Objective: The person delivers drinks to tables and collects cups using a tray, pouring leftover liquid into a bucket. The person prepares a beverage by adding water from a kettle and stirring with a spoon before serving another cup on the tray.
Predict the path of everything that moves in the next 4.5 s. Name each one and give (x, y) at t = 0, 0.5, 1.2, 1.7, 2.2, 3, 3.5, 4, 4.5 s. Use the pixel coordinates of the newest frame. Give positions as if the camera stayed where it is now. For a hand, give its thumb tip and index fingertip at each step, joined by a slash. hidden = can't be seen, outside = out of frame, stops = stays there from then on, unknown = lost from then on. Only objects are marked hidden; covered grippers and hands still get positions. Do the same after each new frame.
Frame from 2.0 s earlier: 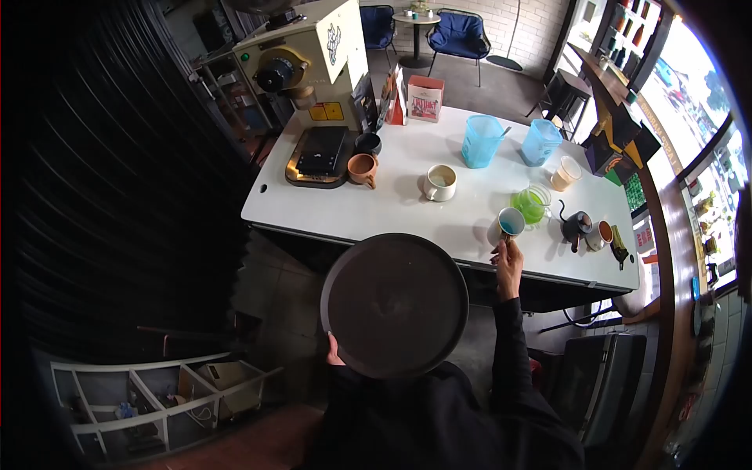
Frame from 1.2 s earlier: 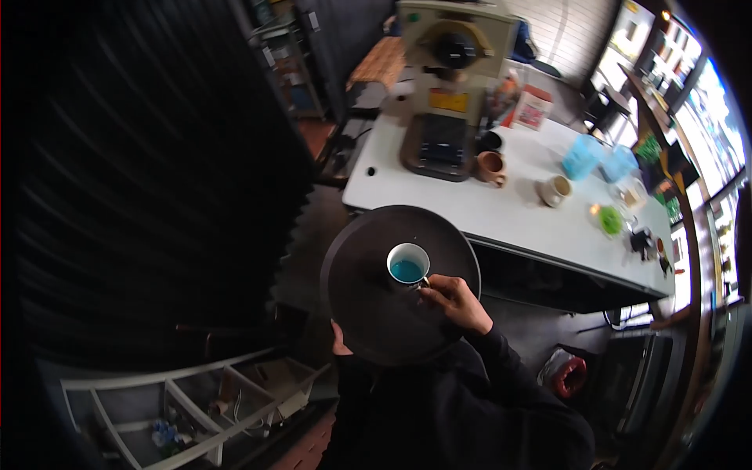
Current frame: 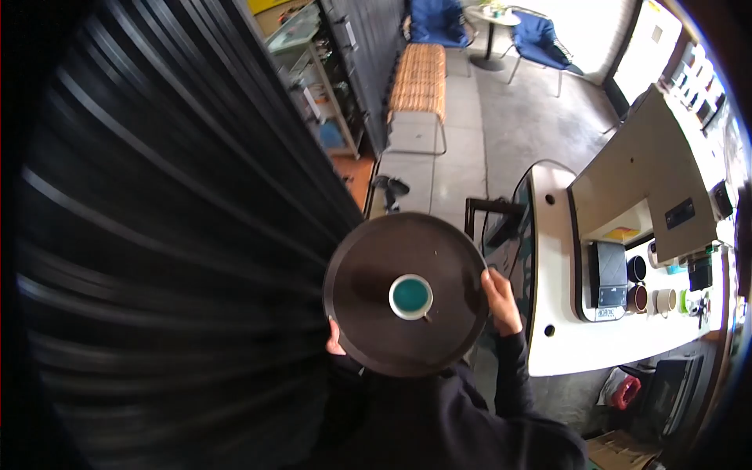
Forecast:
round dark brown serving tray: (407, 294) (448, 188) (515, 113) (573, 100) (619, 102) (668, 115) (686, 125) (690, 133) (687, 137)
tall white mug with gold handle: (410, 297) (446, 195) (511, 114) (574, 102) (623, 106) (672, 117) (689, 126) (691, 133) (688, 137)
left hand: (331, 316)/(350, 305) (385, 165)/(402, 172) (479, 92)/(479, 97) (551, 80)/(551, 82) (601, 82)/(600, 88) (648, 95)/(651, 100) (671, 106)/(673, 110) (675, 113)/(677, 117) (675, 113)/(677, 118)
right hand: (485, 272)/(478, 277) (510, 209)/(505, 221) (556, 137)/(550, 143) (600, 125)/(593, 127) (643, 126)/(637, 127) (686, 134)/(683, 135) (700, 147)/(700, 150) (702, 153)/(704, 156) (708, 152)/(713, 158)

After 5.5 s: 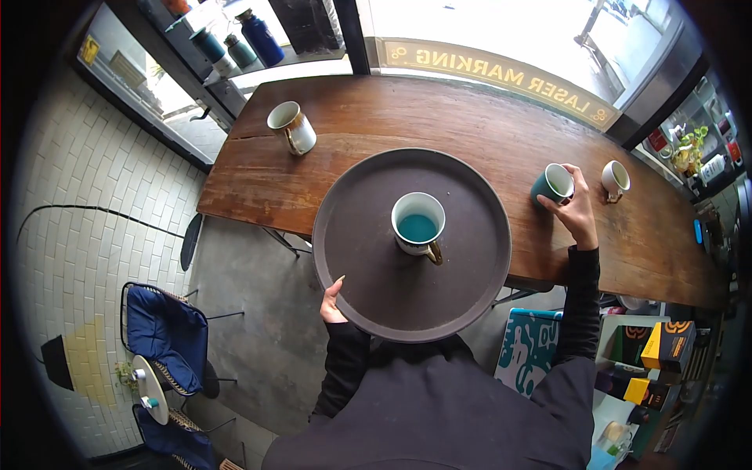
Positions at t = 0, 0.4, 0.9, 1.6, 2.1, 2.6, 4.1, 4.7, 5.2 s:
tall white mug with gold handle: (417, 223) (418, 222) (418, 224) (493, 139) stops
dark green handleless cup: (552, 186) (555, 187) (555, 187) (555, 187) (555, 187) (556, 189) (539, 172) (521, 141) (516, 140)
left hand: (334, 283)/(346, 272) (334, 280)/(347, 268) (334, 278)/(349, 266) (334, 277)/(347, 264) (331, 276)/(346, 262) (318, 279)/(340, 260) (331, 297)/(341, 286) stops
right hand: (541, 197)/(558, 168) (531, 188)/(561, 146) (409, 249)/(419, 191) (477, 138)/(501, 119) (482, 143)/(518, 112) (541, 197)/(559, 174) (522, 179)/(537, 160) (505, 153)/(518, 129) (515, 159)/(534, 115)

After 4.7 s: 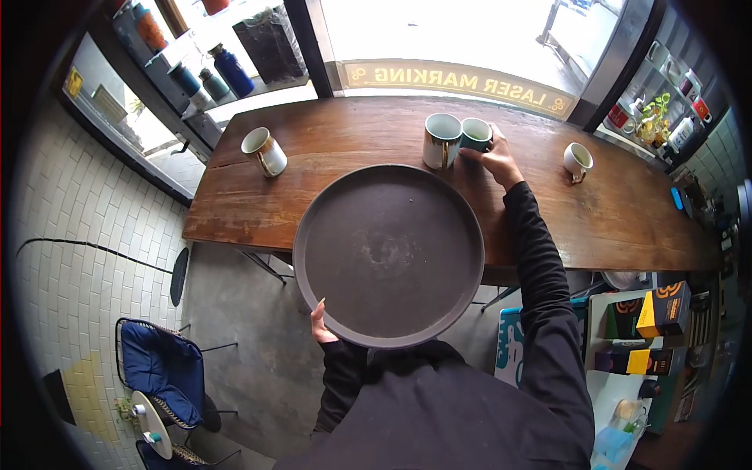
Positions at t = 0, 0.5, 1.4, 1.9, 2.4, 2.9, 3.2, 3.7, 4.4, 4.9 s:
tall white mug with gold handle: (442, 141) (442, 141) (473, 137) (526, 164) (537, 158) (537, 158) (537, 158) (537, 158) (537, 158) (548, 149)
dark green handleless cup: (475, 137) (470, 137) (470, 137) (470, 137) (470, 137) (446, 138) stops
small white cup with copper handle: (577, 160) (577, 160) (577, 160) (577, 160) (577, 160) (577, 160) (577, 160) (576, 162) (565, 196) (565, 196)
right hand: (462, 151)/(472, 128) (470, 155)/(486, 112) (468, 137)/(485, 110) (525, 162)/(543, 141) (461, 140)/(481, 110) (435, 136)/(450, 116) (499, 114)/(515, 92) (565, 167)/(583, 146) (551, 179)/(574, 153) (543, 147)/(557, 135)

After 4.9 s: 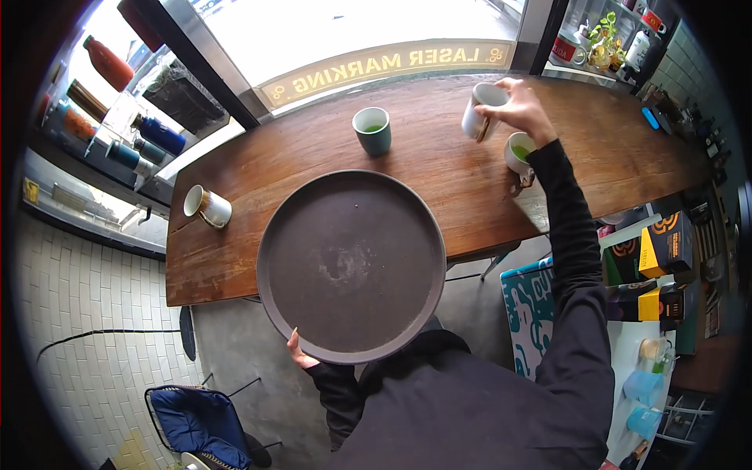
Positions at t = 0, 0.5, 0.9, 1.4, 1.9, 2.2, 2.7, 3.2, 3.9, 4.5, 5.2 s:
round dark brown serving tray: (351, 267) (351, 267) (352, 266) (355, 265) (359, 269) (345, 290) (266, 358) (276, 394) (328, 362) (329, 358) (296, 397)
tall white mug with gold handle: (483, 112) (546, 113) (544, 110) (544, 110) (544, 110) (544, 110) (544, 110) (544, 110) hidden hidden hidden
small white cup with copper handle: (521, 154) (521, 154) (521, 154) (520, 151) (493, 163) (403, 215) (251, 355) (246, 354) (298, 275) (297, 261) (248, 346)
left hand: (290, 333)/(296, 322) (291, 334)/(296, 321) (291, 334)/(297, 321) (300, 335)/(309, 318) (299, 343)/(311, 316) (294, 361)/(303, 336) (250, 416)/(252, 394) (278, 436)/(276, 421) (330, 400)/(331, 389) (333, 399)/(333, 386) (316, 432)/(313, 418)
right hand: (480, 109)/(494, 90) (541, 105)/(558, 97) (563, 131)/(572, 128) (531, 168)/(518, 177) (506, 181)/(498, 199) (417, 246)/(418, 265) (255, 371)/(268, 378) (246, 360)/(253, 365) (296, 282)/(298, 285) (297, 274)/(299, 271) (249, 351)/(253, 353)

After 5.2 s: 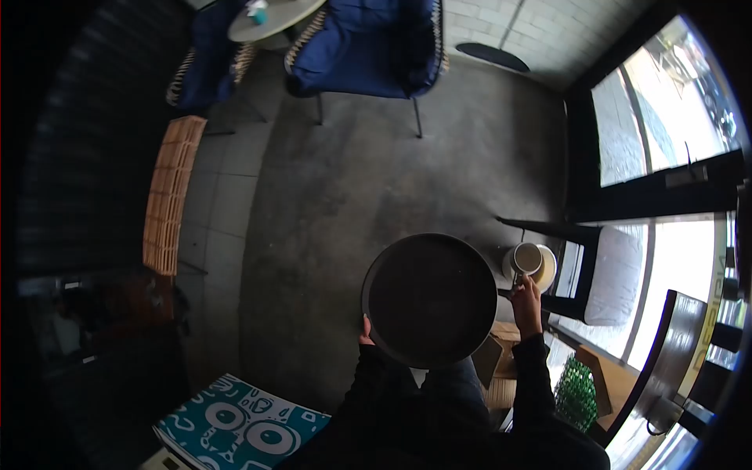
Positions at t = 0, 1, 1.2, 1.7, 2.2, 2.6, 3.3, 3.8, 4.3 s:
round dark brown serving tray: (429, 301) (163, 430) (154, 433) (122, 406) (116, 406) (123, 423) (145, 462) outside outside
small white cup with copper handle: (526, 260) (159, 426) (168, 416) (129, 394) (120, 396) (129, 417) (150, 457) outside outside
left hand: (367, 313)/(386, 304) (226, 447)/(214, 435) (216, 448)/(206, 439) (159, 423)/(160, 416) (144, 414)/(146, 415) (151, 424)/(150, 428) (161, 466)/(161, 459) outside outside
right hand: (526, 275)/(521, 281) (154, 404)/(158, 404) (122, 393)/(124, 393) (111, 362)/(114, 354) (106, 373)/(109, 367) (115, 404)/(118, 401) (140, 445)/(142, 442) outside outside

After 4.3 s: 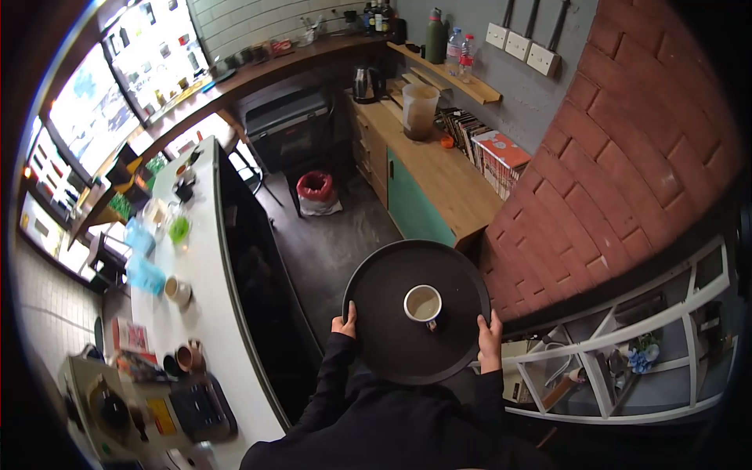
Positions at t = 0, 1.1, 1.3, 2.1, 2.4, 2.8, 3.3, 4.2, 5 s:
round dark brown serving tray: (416, 311) (440, 166) (445, 169) (426, 170) (426, 170) hidden hidden hidden hidden
small white cup with copper handle: (422, 304) (442, 184) (446, 178) (388, 149) (253, 193) (200, 289) (181, 323) (167, 346) (161, 338)
left hand: (353, 302)/(355, 325) (405, 186)/(396, 202) (410, 183)/(404, 198) (330, 201)/(334, 206) (251, 242)/(255, 241) (209, 307)/(210, 304) (202, 339)/(203, 338) (193, 338)/(193, 344) (185, 284)/(171, 305)
right hand: (479, 315)/(487, 308) (477, 200)/(483, 197) (459, 190)/(461, 187) (392, 154)/(392, 160) (263, 192)/(267, 199) (209, 280)/(218, 284) (189, 317)/(199, 321) (175, 344)/(183, 345) (185, 246)/(187, 250)

